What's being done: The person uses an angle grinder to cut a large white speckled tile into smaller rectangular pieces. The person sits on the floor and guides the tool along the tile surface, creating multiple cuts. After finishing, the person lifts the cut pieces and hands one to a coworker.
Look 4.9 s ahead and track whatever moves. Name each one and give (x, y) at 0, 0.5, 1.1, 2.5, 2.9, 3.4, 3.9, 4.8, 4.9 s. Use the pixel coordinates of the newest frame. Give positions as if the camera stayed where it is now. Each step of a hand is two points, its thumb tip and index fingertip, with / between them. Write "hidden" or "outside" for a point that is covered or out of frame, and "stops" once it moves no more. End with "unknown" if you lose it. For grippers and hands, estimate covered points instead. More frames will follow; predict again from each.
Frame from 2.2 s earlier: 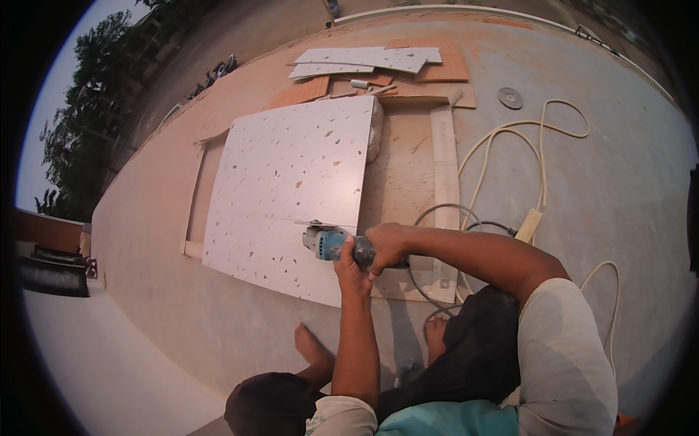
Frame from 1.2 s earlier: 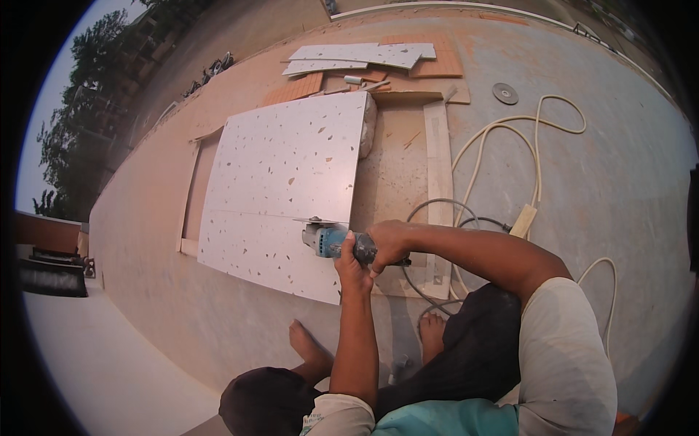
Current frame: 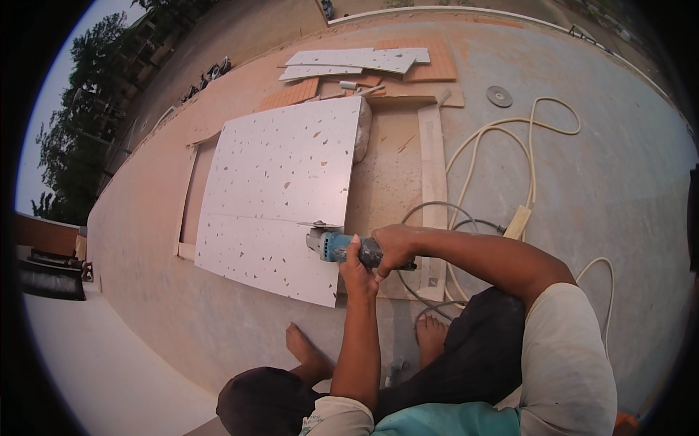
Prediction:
blue and black angle grinder: (339, 247) (343, 248) (348, 248) (232, 170) (212, 223) (203, 226) stops
left hand: (351, 239)/(359, 240) (356, 240)/(363, 240) (362, 240)/(369, 242) (246, 160)/(254, 168) (218, 214)/(223, 216) (208, 221)/(213, 223) stops
right hand: (384, 280)/(387, 254) (388, 281)/(391, 253) (393, 282)/(396, 251) (255, 210)/(262, 185) (228, 243)/(238, 224) (221, 246)/(229, 226) stops

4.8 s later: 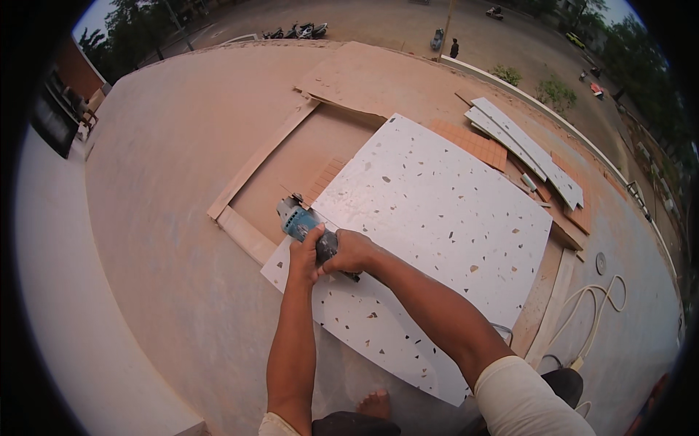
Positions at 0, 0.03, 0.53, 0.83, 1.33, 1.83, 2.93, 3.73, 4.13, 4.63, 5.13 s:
blue and black angle grinder: (304, 227) (304, 227) (305, 226) (304, 226) (306, 226) (313, 231) (314, 231) (320, 237) (321, 236) (322, 237) (328, 244)
left hand: (320, 227)/(321, 231) (320, 227)/(321, 231) (322, 225)/(323, 231) (319, 223)/(323, 231) (323, 225)/(326, 231) (328, 230)/(331, 235) (330, 228)/(333, 233) (337, 235)/(338, 239) (337, 233)/(338, 238) (338, 235)/(339, 239) (345, 243)/(347, 249)
right hand: (325, 273)/(342, 250) (325, 273)/(342, 250) (327, 271)/(343, 255) (327, 272)/(342, 256) (329, 271)/(344, 258) (336, 280)/(351, 258) (337, 276)/(351, 264) (344, 285)/(358, 268) (344, 283)/(358, 269) (345, 283)/(360, 266) (354, 292)/(367, 273)

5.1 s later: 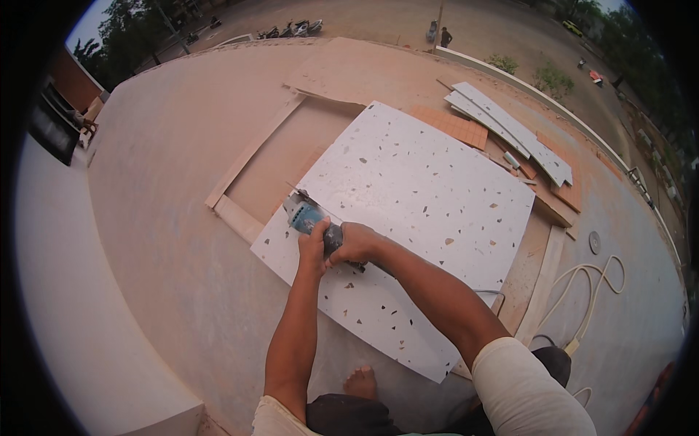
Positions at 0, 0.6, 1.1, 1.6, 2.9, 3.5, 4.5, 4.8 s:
blue and black angle grinder: (310, 220) (312, 219) (311, 218) (318, 224) (326, 229) (326, 230) (336, 237) (334, 235)
left hand: (326, 219)/(329, 226) (327, 218)/(329, 225) (325, 216)/(329, 224) (333, 224)/(336, 231) (340, 229)/(343, 234) (342, 227)/(344, 233) (351, 235)/(353, 240) (350, 234)/(354, 240)
right hand: (334, 264)/(348, 248) (334, 262)/(348, 249) (334, 261)/(349, 247) (340, 268)/(354, 253) (350, 274)/(363, 257) (349, 274)/(364, 260) (360, 283)/(373, 265) (360, 282)/(373, 266)

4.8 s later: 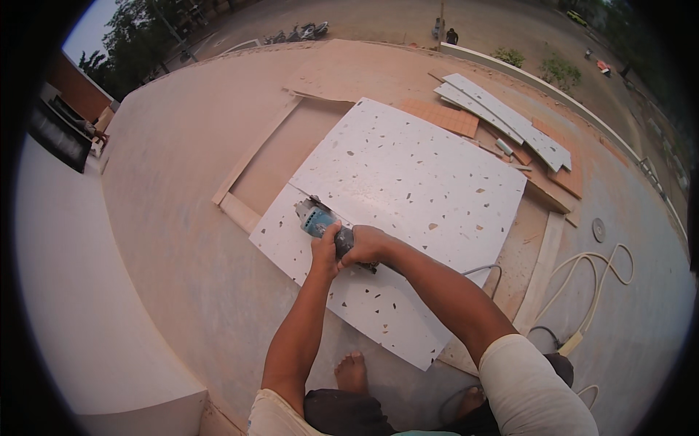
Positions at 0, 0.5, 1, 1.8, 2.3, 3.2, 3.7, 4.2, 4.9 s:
blue and black angle grinder: (321, 223) (323, 224) (329, 229) (331, 229) (335, 232) (368, 174) (427, 159) (388, 146) (477, 215)
left hand: (336, 222)/(340, 229) (339, 222)/(342, 228) (345, 229)/(348, 234) (345, 228)/(348, 233) (351, 233)/(353, 238) (358, 173)/(361, 177) (409, 154)/(407, 156) (396, 150)/(402, 151) (494, 188)/(501, 189)
right hand: (344, 268)/(359, 253) (346, 266)/(360, 252) (354, 273)/(367, 256) (354, 272)/(368, 259) (358, 276)/(372, 263) (378, 245)/(386, 228) (416, 229)/(427, 216) (392, 233)/(403, 214) (443, 286)/(474, 266)

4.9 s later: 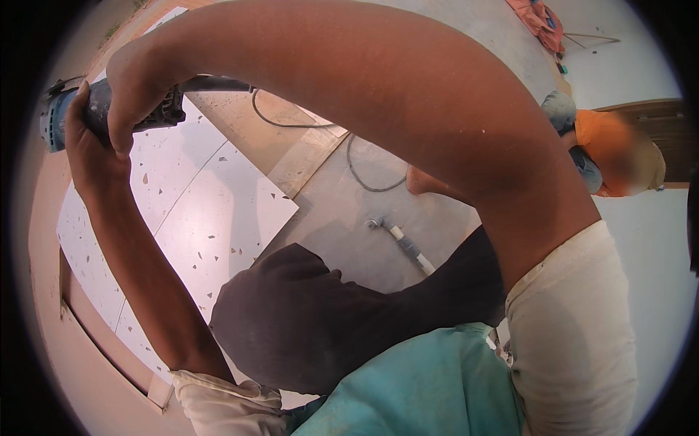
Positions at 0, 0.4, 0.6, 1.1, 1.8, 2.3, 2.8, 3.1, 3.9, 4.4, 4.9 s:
blue and black angle grinder: (90, 114) (85, 103) (67, 114) (43, 191) (137, 298) stops
left hand: (85, 93)/(98, 85) (84, 81)/(97, 70) (72, 90)/(88, 78) (48, 167)/(58, 169) (136, 279)/(143, 275) (143, 277)/(150, 274) (143, 278)/(151, 273) stops
right hand: (131, 162)/(141, 123) (123, 153)/(137, 117) (116, 153)/(134, 114) (90, 200)/(94, 166) (179, 273)/(159, 253) (186, 272)/(167, 256) (185, 272)/(168, 256) (186, 274)/(170, 257) (183, 277)/(170, 259) stops

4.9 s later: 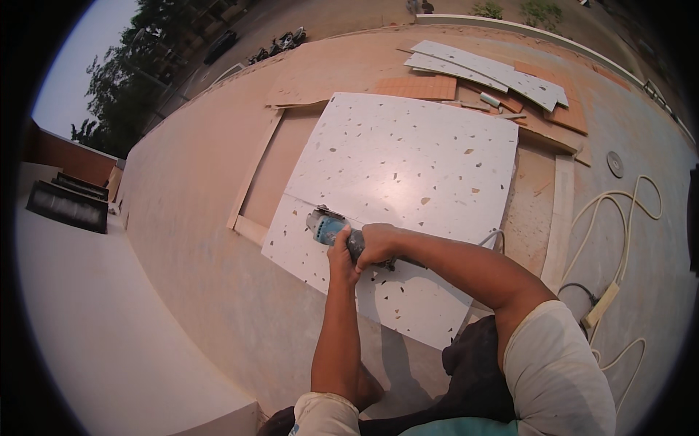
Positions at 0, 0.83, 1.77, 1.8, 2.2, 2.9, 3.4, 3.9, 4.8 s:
blue and black angle grinder: (334, 231) (343, 236) (343, 235) (343, 235) (353, 241) (352, 239) (354, 239) (361, 243) (366, 245)
left hand: (344, 227)/(352, 231) (355, 231)/(362, 235) (353, 230)/(361, 232) (353, 230)/(361, 232) (364, 235)/(371, 238) (364, 234)/(370, 237) (367, 234)/(371, 235) (375, 238)/(380, 241) (379, 241)/(386, 243)
right hand: (362, 271)/(375, 250) (375, 276)/(386, 254) (373, 275)/(385, 255) (373, 275)/(385, 255) (384, 282)/(396, 257) (384, 282)/(395, 259) (385, 281)/(396, 261) (394, 286)/(404, 261) (399, 288)/(409, 260)

